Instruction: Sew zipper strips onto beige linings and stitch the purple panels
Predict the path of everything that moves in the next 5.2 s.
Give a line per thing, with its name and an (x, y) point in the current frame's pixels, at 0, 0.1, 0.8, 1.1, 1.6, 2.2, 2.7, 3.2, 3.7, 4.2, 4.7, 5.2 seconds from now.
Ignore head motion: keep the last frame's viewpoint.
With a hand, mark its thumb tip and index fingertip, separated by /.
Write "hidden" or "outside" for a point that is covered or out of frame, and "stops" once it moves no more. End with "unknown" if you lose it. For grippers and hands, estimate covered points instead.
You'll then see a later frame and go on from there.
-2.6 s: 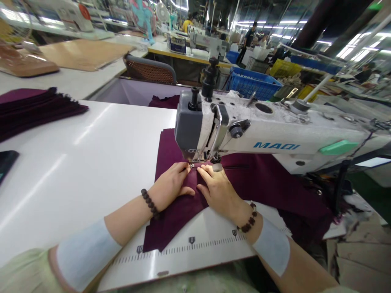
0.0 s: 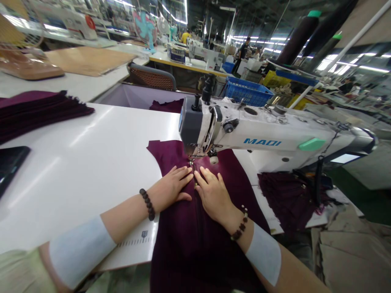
purple fabric panel with zipper: (199, 224) (198, 224) (197, 221) (197, 224) (201, 239) (230, 194) (228, 206) (217, 212) (201, 252) (201, 237) (203, 232) (206, 225)
left hand: (190, 199)/(193, 176) (190, 199)/(193, 176) (190, 198)/(191, 178) (171, 253)/(180, 234) (141, 270)/(170, 264) (196, 236)/(201, 225) (203, 246)/(191, 256) (193, 251)/(187, 257) (199, 242)/(196, 218) (191, 258)/(195, 216) (196, 248)/(197, 217) (202, 244)/(200, 215)
right hand: (198, 186)/(194, 173) (198, 186)/(194, 173) (200, 184)/(193, 182) (201, 182)/(192, 184) (210, 234)/(201, 205) (238, 237)/(224, 224) (234, 257)/(214, 241) (215, 278)/(199, 240) outside/(198, 247) (202, 199)/(194, 185) (203, 199)/(195, 185) (204, 196)/(196, 183)

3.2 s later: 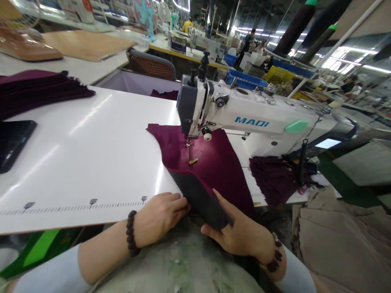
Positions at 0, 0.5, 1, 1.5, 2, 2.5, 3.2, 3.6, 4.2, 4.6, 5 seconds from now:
purple fabric panel with zipper: (206, 181) (191, 212) (193, 204) (195, 201) (197, 195) (197, 193) (192, 183) (192, 182) (192, 171) (192, 161) (191, 153)
left hand: (183, 205)/(179, 214) (190, 203)/(189, 188) (183, 219)/(188, 188) (188, 213)/(190, 190) (193, 210)/(192, 189) (189, 204)/(191, 184) (185, 182)/(188, 165) (186, 194)/(189, 178) (185, 182)/(189, 169) (185, 170)/(189, 159) (185, 161)/(189, 156)
right hand: (202, 229)/(190, 202) (193, 254)/(189, 209) (195, 174)/(188, 163) (196, 175)/(189, 163) (197, 172)/(190, 162) (195, 169)/(190, 158) (191, 153)/(189, 143) (196, 179)/(191, 165) (198, 167)/(191, 160) (197, 157)/(191, 152) (195, 151)/(190, 147)

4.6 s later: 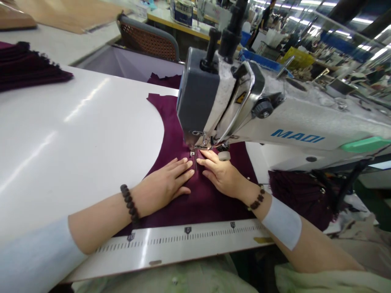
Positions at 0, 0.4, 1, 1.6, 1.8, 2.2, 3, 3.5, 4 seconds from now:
purple fabric panel with zipper: (198, 175) (197, 164) (198, 160) (198, 159) (202, 171) (210, 181) (211, 181) (210, 179) (208, 178)
left hand: (189, 188)/(194, 172) (190, 177)/(194, 167) (189, 170)/(194, 161) (189, 167)/(194, 160) (178, 159)/(184, 159) (193, 182)/(190, 162) (196, 187)/(191, 159) (196, 181)/(191, 156) (197, 180)/(190, 157)
right hand: (205, 171)/(197, 162) (203, 162)/(196, 154) (205, 157)/(201, 154) (206, 156)/(203, 156) (206, 170)/(205, 159) (201, 182)/(199, 166) (197, 173)/(196, 156) (197, 170)/(196, 153) (197, 169)/(196, 153)

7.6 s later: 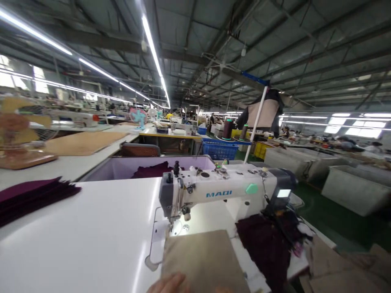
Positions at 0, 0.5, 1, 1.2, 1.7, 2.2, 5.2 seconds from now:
beige lining piece: hidden hidden (190, 272) (192, 264) (208, 278) (210, 277) (196, 259)

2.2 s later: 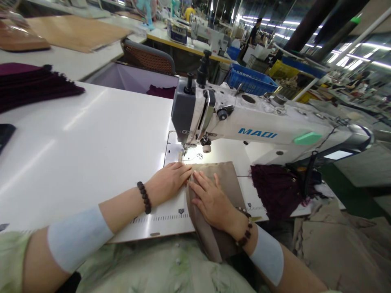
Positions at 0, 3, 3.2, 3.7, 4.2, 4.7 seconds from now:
beige lining piece: (217, 199) (206, 183) (212, 179) (207, 180) (206, 205) (204, 206)
purple zipper strip: hidden (244, 154) (186, 184) (186, 184) (187, 209) (186, 208)
left hand: (188, 179)/(193, 172) (170, 210)/(189, 204) (177, 213)/(182, 212) (177, 216)/(175, 222) (173, 248)/(187, 242) (174, 242)/(190, 236)
right hand: (195, 197)/(189, 183) (247, 169)/(239, 166) (192, 192)/(184, 193) (187, 179)/(184, 173) (189, 192)/(184, 180) (186, 189)/(180, 174)

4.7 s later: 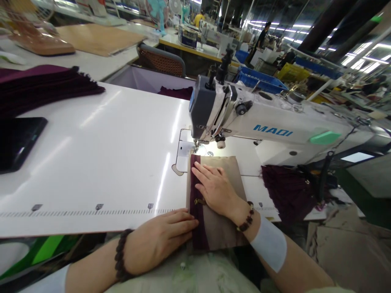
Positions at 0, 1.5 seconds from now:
beige lining piece: (217, 201) (220, 191)
purple zipper strip: (199, 202) (201, 190)
left hand: (190, 232)/(204, 228) (195, 170)/(198, 158)
right hand: (198, 184)/(192, 170) (203, 174)/(198, 159)

